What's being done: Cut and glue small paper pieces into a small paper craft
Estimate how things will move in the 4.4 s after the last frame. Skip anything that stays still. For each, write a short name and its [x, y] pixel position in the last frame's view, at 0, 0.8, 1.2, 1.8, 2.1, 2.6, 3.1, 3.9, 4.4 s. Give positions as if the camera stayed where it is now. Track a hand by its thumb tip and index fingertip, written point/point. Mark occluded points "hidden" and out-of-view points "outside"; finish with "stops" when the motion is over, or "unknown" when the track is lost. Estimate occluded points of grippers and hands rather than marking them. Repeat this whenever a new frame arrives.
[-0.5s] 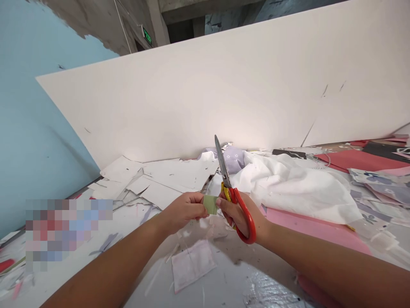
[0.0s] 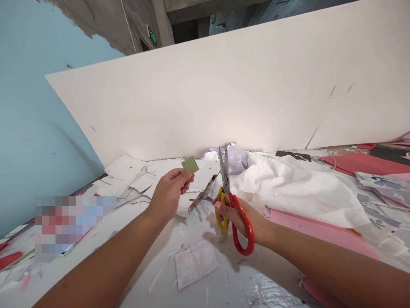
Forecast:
red and yellow scissors: [228, 196] [222, 206] [221, 206] [220, 206] [219, 205] [218, 200] [218, 199] [222, 212] [229, 219]
small green paper piece: [190, 166] [199, 172] [199, 174] [199, 176] [198, 176] [198, 174] [199, 175] [195, 182] [181, 257]
left hand: [191, 172]/[190, 180] [199, 179]/[195, 190] [200, 180]/[196, 195] [200, 181]/[196, 194] [199, 181]/[196, 194] [199, 180]/[194, 193] [199, 180]/[195, 193] [189, 191]/[182, 181] [185, 243]/[182, 248]
right hand: [217, 204]/[218, 212] [221, 215]/[210, 210] [221, 215]/[210, 210] [217, 207]/[215, 221] [213, 206]/[223, 222] [210, 206]/[222, 221] [208, 207]/[219, 220] [229, 223]/[238, 227] [244, 230]/[247, 233]

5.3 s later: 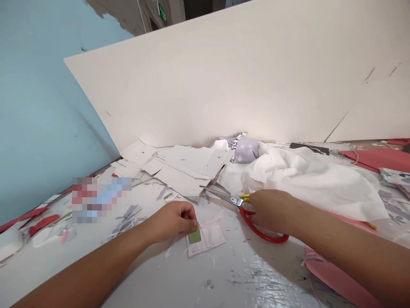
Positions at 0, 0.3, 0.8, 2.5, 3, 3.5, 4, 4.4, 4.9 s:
red and yellow scissors: [240, 204] [242, 199] [224, 197] [237, 190] [238, 189] [238, 189] [238, 188] [237, 187] [233, 186]
small green paper piece: [194, 234] [191, 219] [210, 227] [207, 145] [219, 157] [220, 157] [222, 157] [220, 157] [202, 144]
left hand: [197, 224]/[193, 227] [197, 209]/[193, 213] [213, 223]/[205, 205] [204, 145]/[200, 143] [215, 156]/[211, 157] [215, 157]/[213, 156] [217, 157]/[215, 157] [217, 157]/[215, 157] [199, 145]/[202, 134]
right hand: [259, 217]/[262, 219] [263, 213]/[268, 211] [221, 225]/[226, 216] [239, 206]/[230, 206] [242, 202]/[231, 207] unknown

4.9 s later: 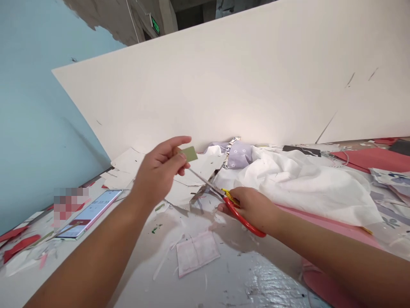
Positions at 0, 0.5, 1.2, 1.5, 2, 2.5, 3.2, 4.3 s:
red and yellow scissors: [224, 196] [230, 213] stops
small green paper piece: [189, 155] [194, 197] [186, 245] [184, 246] [187, 251] [184, 229] [170, 228] hidden
small pale pink paper pocket: [198, 253] [198, 253] [198, 253] [198, 253] [197, 253] [200, 239] [204, 227] [204, 226]
left hand: [185, 155]/[189, 144] [188, 195]/[191, 196] [186, 241]/[181, 239] [183, 239]/[179, 241] [182, 242]/[181, 245] [181, 222]/[180, 221] [163, 226]/[167, 230] [193, 271]/[193, 280]
right hand: [221, 209]/[240, 211] [243, 216]/[244, 216] [209, 252]/[207, 238] [208, 260]/[204, 239] [209, 260]/[206, 239] [212, 237]/[209, 222] [210, 228]/[211, 216] [210, 225]/[212, 215]

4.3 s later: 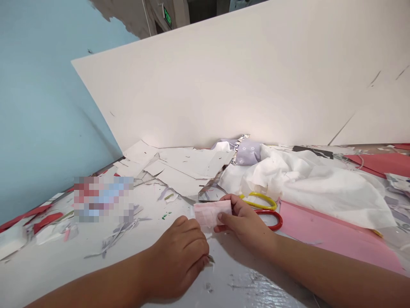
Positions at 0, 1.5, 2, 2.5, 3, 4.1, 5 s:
small green paper piece: hidden [197, 216] [197, 218] [198, 219] [200, 224] [199, 216] [205, 225]
left hand: [203, 253]/[203, 261] [193, 209]/[188, 218] [194, 211]/[187, 222] [196, 211]/[190, 223] [197, 216]/[191, 229] [196, 209]/[190, 223] [205, 229]/[193, 233]
right hand: [219, 215]/[220, 206] [211, 225]/[210, 216] [211, 225]/[211, 214] [210, 221]/[212, 213] [211, 216]/[215, 213] [207, 219]/[207, 208] [210, 215]/[213, 210]

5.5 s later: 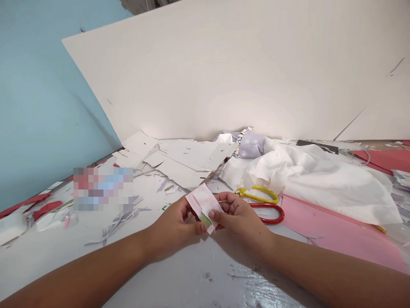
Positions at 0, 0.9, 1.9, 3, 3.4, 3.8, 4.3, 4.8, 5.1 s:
small green paper piece: [206, 221] [203, 231] [205, 218] [202, 215] [203, 215] [204, 214] [205, 216] stops
small pale pink paper pocket: [205, 207] [199, 216] [204, 206] [205, 205] [205, 205] [205, 204] [207, 206] stops
left hand: [211, 226]/[212, 203] [207, 241]/[214, 208] [209, 220]/[213, 203] [205, 212]/[210, 205] [206, 213]/[209, 207] [206, 210]/[208, 203] [209, 215]/[212, 208] [213, 219]/[215, 211] [207, 211]/[213, 208]
right hand: [209, 210]/[211, 202] [207, 220]/[211, 205] [208, 208]/[212, 201] [208, 204]/[209, 207] [209, 204]/[209, 207] [209, 203]/[209, 206] [207, 215]/[207, 207] [205, 220]/[205, 208] [206, 216]/[207, 207]

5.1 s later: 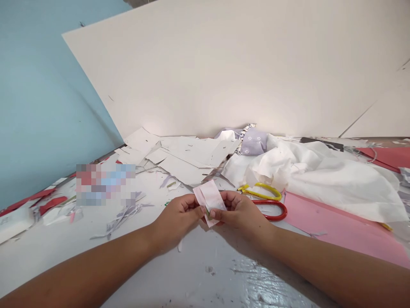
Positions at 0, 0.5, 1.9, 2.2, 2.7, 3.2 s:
right hand: [209, 212]/[209, 203] [213, 203]/[213, 207] stops

